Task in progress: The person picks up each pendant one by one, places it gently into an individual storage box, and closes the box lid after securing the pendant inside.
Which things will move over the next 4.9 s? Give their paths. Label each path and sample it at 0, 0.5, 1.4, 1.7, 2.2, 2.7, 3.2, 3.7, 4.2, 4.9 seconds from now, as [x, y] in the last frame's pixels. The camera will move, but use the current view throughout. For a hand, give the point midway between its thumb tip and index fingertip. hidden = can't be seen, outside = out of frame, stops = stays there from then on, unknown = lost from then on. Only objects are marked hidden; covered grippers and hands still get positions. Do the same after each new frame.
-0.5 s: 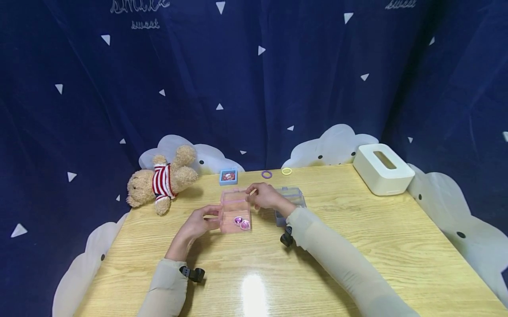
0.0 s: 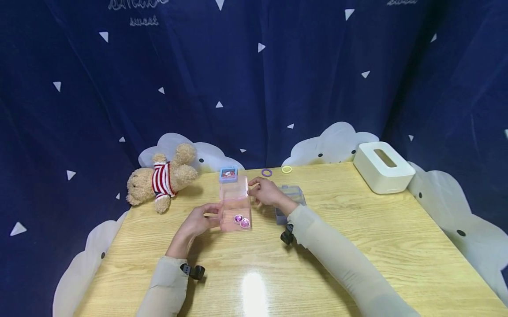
left hand: [224, 213] [224, 214] [224, 214] [223, 215] [221, 212] [222, 212] [220, 211] [222, 205] [237, 203] [271, 206]
right hand: [251, 189] [251, 186] [249, 194] [249, 201] [250, 205] [250, 206] [251, 204] [262, 196] [279, 188] [296, 185]

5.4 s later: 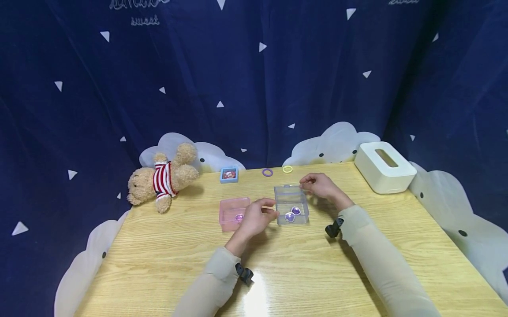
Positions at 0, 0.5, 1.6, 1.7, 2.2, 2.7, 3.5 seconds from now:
right hand: [302, 185] [303, 188] [306, 181] [307, 180] [309, 182] [309, 196] [308, 200]

